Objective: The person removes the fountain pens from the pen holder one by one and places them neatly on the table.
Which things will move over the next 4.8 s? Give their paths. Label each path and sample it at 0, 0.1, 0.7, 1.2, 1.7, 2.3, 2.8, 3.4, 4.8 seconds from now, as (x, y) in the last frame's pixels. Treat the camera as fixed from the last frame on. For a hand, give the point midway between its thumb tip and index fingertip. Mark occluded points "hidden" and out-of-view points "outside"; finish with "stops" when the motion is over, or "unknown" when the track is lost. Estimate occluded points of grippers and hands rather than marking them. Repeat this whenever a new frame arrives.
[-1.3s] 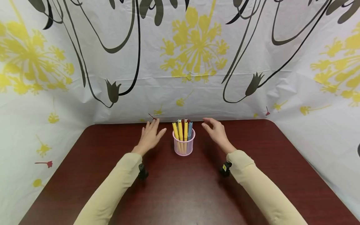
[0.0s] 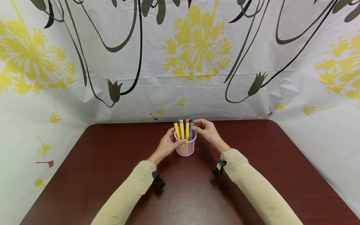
blue fountain pen: (191, 134) (191, 134) (192, 134) (198, 127) (211, 123) (216, 134) (218, 141) (220, 145) (221, 149)
right hand: (196, 125) (195, 125) (197, 125) (206, 115) (222, 108) (223, 119) (222, 126) (221, 131) (221, 136)

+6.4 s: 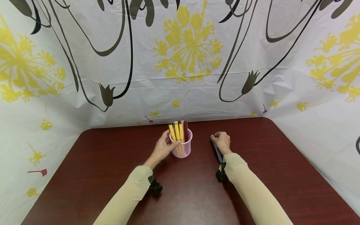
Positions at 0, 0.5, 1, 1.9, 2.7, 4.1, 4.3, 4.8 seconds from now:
right hand: (216, 135) (216, 136) (218, 135) (195, 124) (184, 127) (183, 128) (184, 128) (188, 127)

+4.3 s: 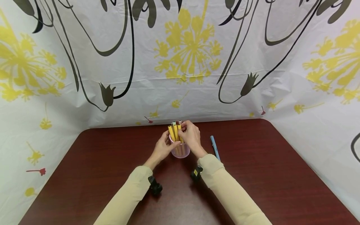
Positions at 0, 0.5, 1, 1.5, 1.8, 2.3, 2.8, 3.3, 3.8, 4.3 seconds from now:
yellow fountain pen: (181, 137) (184, 136) (187, 131) (199, 126) (208, 128) (220, 134) (225, 138) (226, 144) (225, 147) (226, 148)
right hand: (184, 129) (188, 127) (196, 121) (209, 113) (216, 113) (225, 119) (229, 124) (229, 131) (228, 134) (228, 136)

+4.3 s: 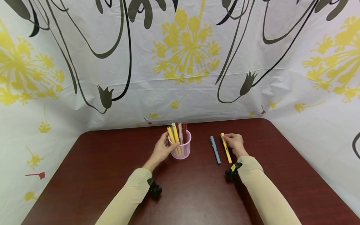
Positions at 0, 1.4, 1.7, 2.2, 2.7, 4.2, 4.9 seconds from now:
right hand: (227, 136) (224, 137) (224, 138) (224, 137) (225, 137) (199, 124) (181, 129)

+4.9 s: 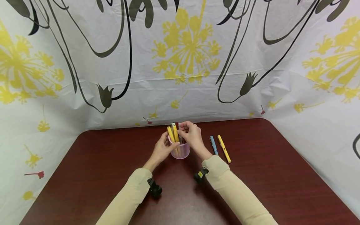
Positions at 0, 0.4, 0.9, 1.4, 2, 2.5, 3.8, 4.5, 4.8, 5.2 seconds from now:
yellow fountain pen: (177, 137) (176, 138) (177, 138) (177, 138) (178, 137) (181, 135) (205, 127) (220, 131) (229, 133) (233, 142)
right hand: (182, 128) (180, 130) (178, 129) (179, 130) (180, 129) (187, 124) (212, 112) (226, 116) (233, 119) (236, 128)

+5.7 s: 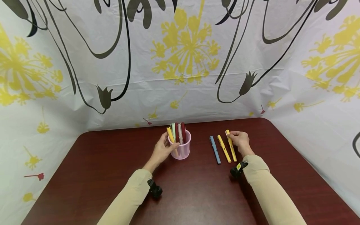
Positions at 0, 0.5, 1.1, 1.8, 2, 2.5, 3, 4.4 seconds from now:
right hand: (232, 134) (233, 136) (231, 137) (231, 138) (231, 138) (231, 138) (232, 138) (193, 127)

